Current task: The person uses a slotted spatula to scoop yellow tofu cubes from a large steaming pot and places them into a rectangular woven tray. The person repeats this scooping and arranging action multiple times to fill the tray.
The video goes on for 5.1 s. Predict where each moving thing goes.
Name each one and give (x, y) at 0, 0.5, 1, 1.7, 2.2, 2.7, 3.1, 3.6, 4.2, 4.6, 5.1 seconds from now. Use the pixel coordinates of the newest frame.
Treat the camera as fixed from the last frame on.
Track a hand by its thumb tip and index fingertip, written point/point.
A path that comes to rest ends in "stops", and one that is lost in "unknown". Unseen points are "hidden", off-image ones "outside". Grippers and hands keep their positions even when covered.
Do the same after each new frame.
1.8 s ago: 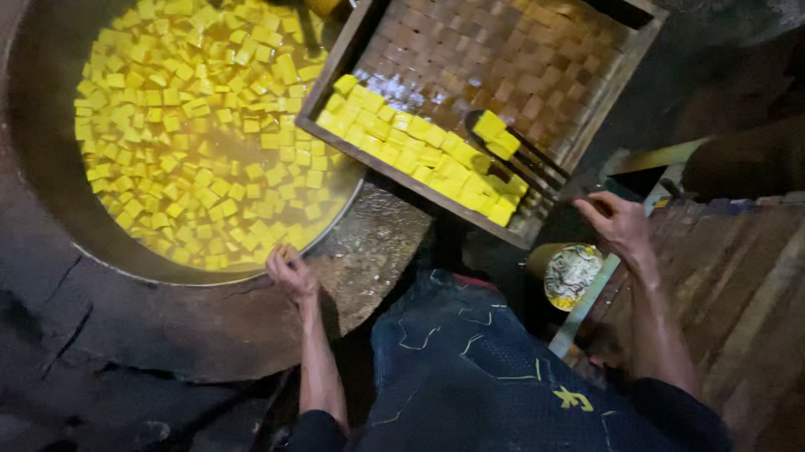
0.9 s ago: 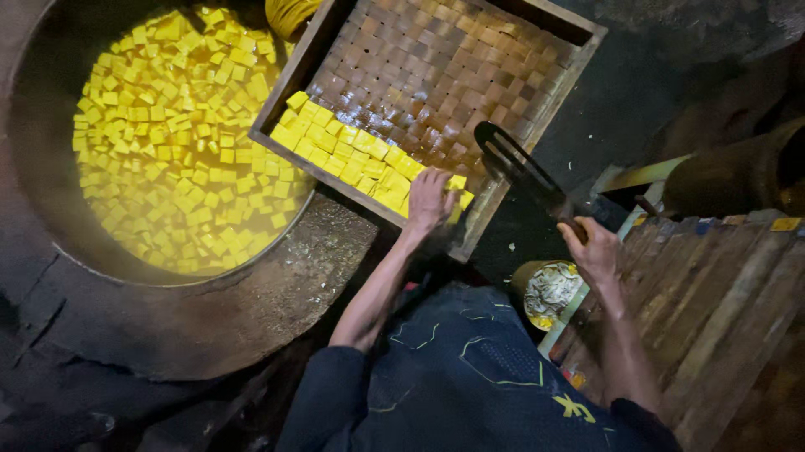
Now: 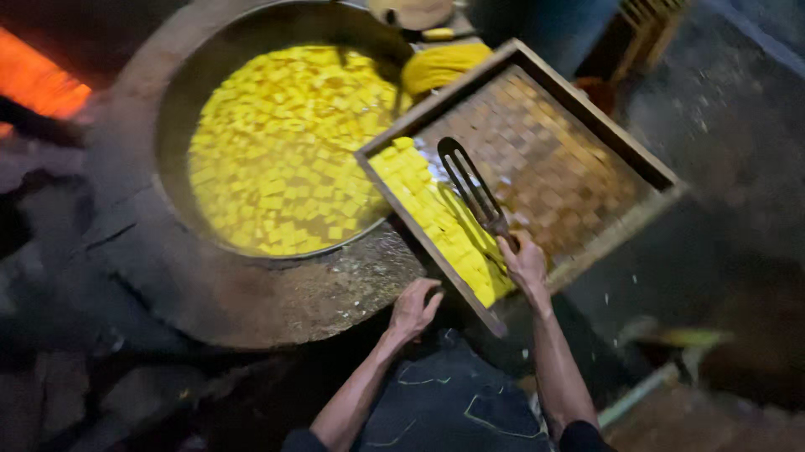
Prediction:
slotted metal spatula: (475, 191) (408, 236) (405, 225) (408, 254) (323, 207) (312, 193) (291, 153) (292, 141) (299, 206) (255, 165) (363, 135)
scoop of yellow tofu cubes: hidden hidden hidden hidden hidden hidden hidden (289, 128) (302, 209) (255, 160) (361, 131)
left hand: (440, 297)/(437, 284) (359, 292)/(358, 287) (312, 225)/(290, 212) (286, 229)/(266, 218) (287, 241)/(272, 231) (301, 248)/(286, 240) (297, 248)/(286, 244) (299, 249)/(290, 248) (296, 246)/(287, 246) (292, 246)/(282, 239) (281, 249)/(274, 241)
right hand: (503, 241)/(511, 234) (449, 270)/(448, 271) (440, 254)/(429, 265) (429, 287)/(430, 290) (348, 223)/(361, 229) (316, 202)/(329, 217) (287, 159)/(297, 171) (300, 160)/(309, 171) (312, 216)/(327, 226) (262, 178)/(272, 189) (388, 186)/(393, 187)

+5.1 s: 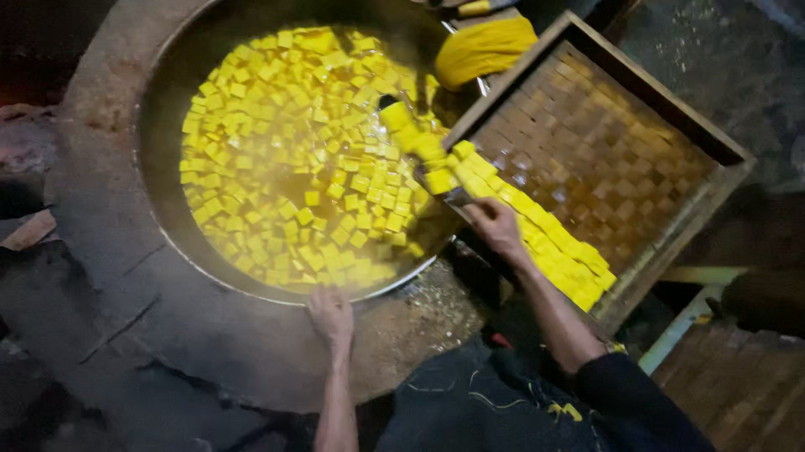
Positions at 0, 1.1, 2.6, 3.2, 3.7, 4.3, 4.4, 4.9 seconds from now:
slotted metal spatula: (425, 153) (547, 171) (313, 194) (349, 208) (323, 175) (440, 143) (484, 158) (581, 206)
scoop of yellow tofu cubes: (416, 146) (504, 159) hidden hidden hidden hidden hidden hidden
scoop of yellow tofu cubes: hidden hidden (298, 180) (351, 209) (321, 163) (435, 133) (478, 151) (577, 201)
left hand: (343, 292)/(331, 283) (442, 243)/(433, 237) (365, 276)/(347, 275) (371, 280)/(355, 280) (369, 280)/(353, 280) (370, 270)/(348, 270) (365, 280)/(350, 271) (407, 287)/(396, 284)
right hand: (468, 209)/(468, 207) (571, 225)/(575, 208) (326, 207)/(339, 207) (371, 229)/(382, 242) (321, 187)/(328, 206) (481, 195)/(479, 200) (526, 212)/(525, 213) (623, 254)/(629, 249)

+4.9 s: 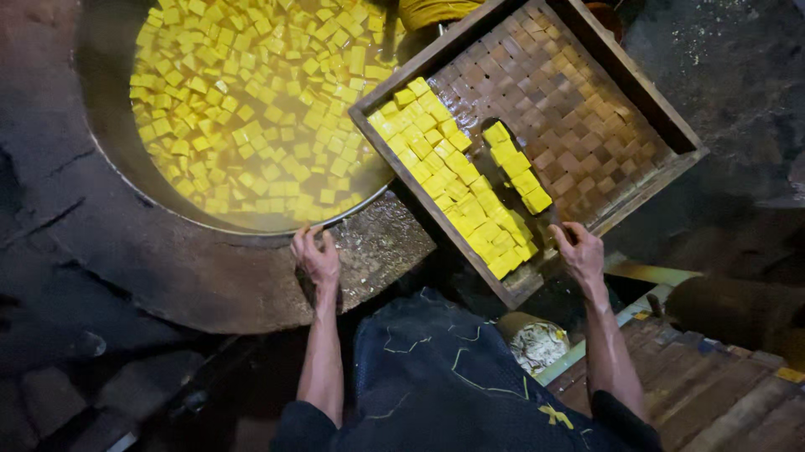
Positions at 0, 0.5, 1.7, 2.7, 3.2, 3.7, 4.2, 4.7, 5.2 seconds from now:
slotted metal spatula: (521, 173) (532, 189) (307, 161) (347, 119) (591, 255) (613, 248) (627, 297) (490, 171) (312, 145)
scoop of yellow tofu cubes: (517, 167) (509, 195) hidden hidden hidden hidden hidden hidden hidden
scoop of yellow tofu cubes: hidden hidden hidden (328, 86) (591, 220) (543, 238) hidden hidden hidden
left hand: (327, 227)/(316, 222) (330, 235)/(321, 230) (289, 212)/(268, 207) (295, 217)/(283, 213) (355, 209)/(350, 200) (520, 239)/(522, 217) (547, 239)/(543, 215) (309, 214)/(302, 214) (282, 216)/(262, 206)
right hand: (551, 228)/(561, 224) (556, 248)/(567, 241) (323, 177)/(340, 188) (397, 172)/(400, 169) (601, 318)/(612, 317) (616, 308)/(627, 307) (616, 343)/(612, 346) (505, 227)/(501, 235) (325, 160)/(346, 166)

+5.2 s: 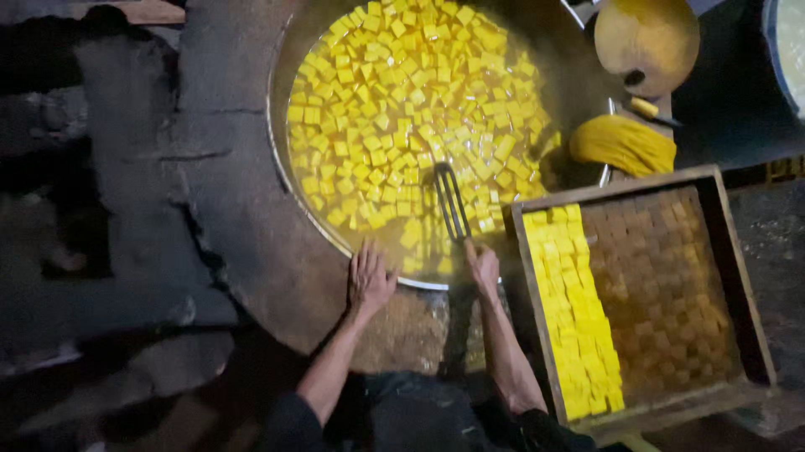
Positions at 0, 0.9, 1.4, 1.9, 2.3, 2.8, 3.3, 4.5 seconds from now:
slotted metal spatula: (453, 210) (430, 179) (440, 206) (420, 175) (417, 153) (469, 131) (612, 269) (612, 345)
scoop of yellow tofu cubes: hidden (430, 158) (441, 208) (418, 167) (414, 140) (473, 119) (612, 255) hidden
left hand: (399, 263)/(385, 243) (401, 273)/(385, 259) (402, 274)/(387, 262) (404, 275)/(389, 263) (400, 272)/(386, 262) (397, 267)/(383, 261) (395, 267)/(376, 245) (385, 290)/(377, 286)
right hand: (462, 232)/(470, 242) (441, 216)/(440, 219) (457, 237)/(466, 246) (424, 189)/(429, 203) (418, 172)/(418, 187) (469, 191)/(464, 196) (613, 327)/(613, 328) (612, 406)/(624, 407)

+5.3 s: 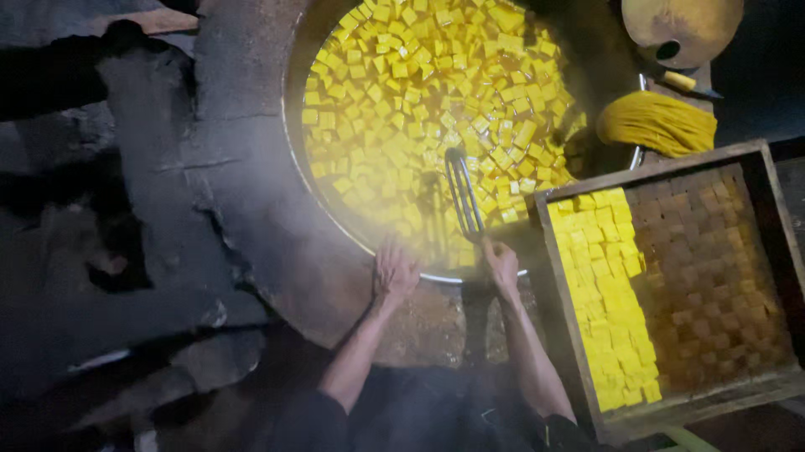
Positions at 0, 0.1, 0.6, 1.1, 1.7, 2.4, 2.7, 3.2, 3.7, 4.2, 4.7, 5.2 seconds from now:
slotted metal spatula: (465, 201) (470, 202) (464, 158) (428, 150) (424, 159) (468, 170) (470, 156) (490, 102) (659, 286) (672, 328) (666, 375) (513, 209)
scoop of yellow tofu cubes: hidden hidden hidden hidden (419, 142) (469, 169) (466, 149) (490, 91) (654, 269) (647, 321) hidden hidden
left hand: (423, 257)/(410, 238) (422, 259)/(408, 240) (426, 266)/(411, 245) (426, 268)/(408, 253) (425, 265)/(411, 252) (424, 266)/(411, 252) (422, 264)/(409, 251) (420, 255)/(406, 242) (420, 254)/(407, 242) (484, 301)/(476, 287) (440, 298)/(430, 289) (422, 258)/(410, 237)
right hand: (482, 233)/(482, 247) (483, 229)/(488, 241) (467, 170)/(483, 170) (441, 165)/(454, 165) (427, 166)/(431, 184) (475, 204)/(474, 215) (473, 171)/(477, 184) (498, 165)/(492, 170) (663, 359)/(665, 357) (669, 382)/(687, 382) (664, 434)/(679, 432) (519, 263)/(519, 258)

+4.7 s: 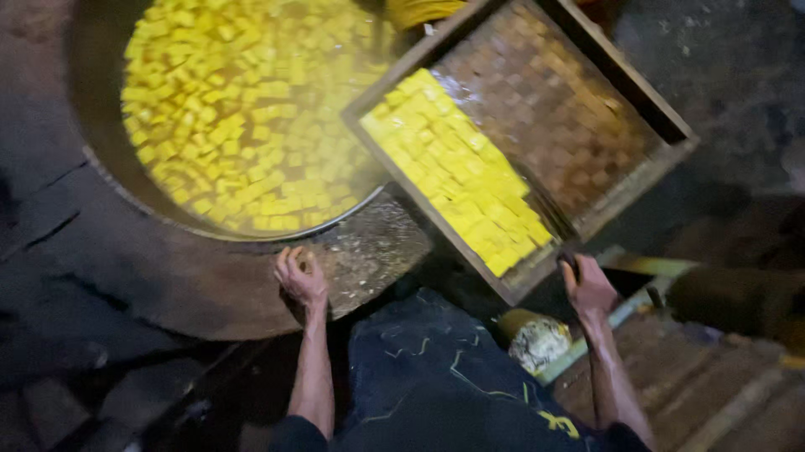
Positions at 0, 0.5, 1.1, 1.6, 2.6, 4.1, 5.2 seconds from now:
slotted metal spatula: (547, 211) (317, 134) (293, 157) (247, 90) (215, 65) (486, 92) (289, 143)
scoop of yellow tofu cubes: hidden hidden hidden (253, 73) (226, 51) (445, 83) (445, 83)
left hand: (313, 246)/(301, 243) (277, 219)/(256, 207) (294, 222)/(279, 217) (301, 228)/(291, 227) (292, 220)/(280, 216) (352, 252)/(339, 245) (298, 209)/(273, 202)
right hand: (566, 262)/(579, 254) (348, 178)/(353, 174) (304, 173)/(320, 184) (260, 116)/(272, 127) (249, 109)/(256, 115) (494, 124)/(511, 118) (316, 163)/(326, 174)

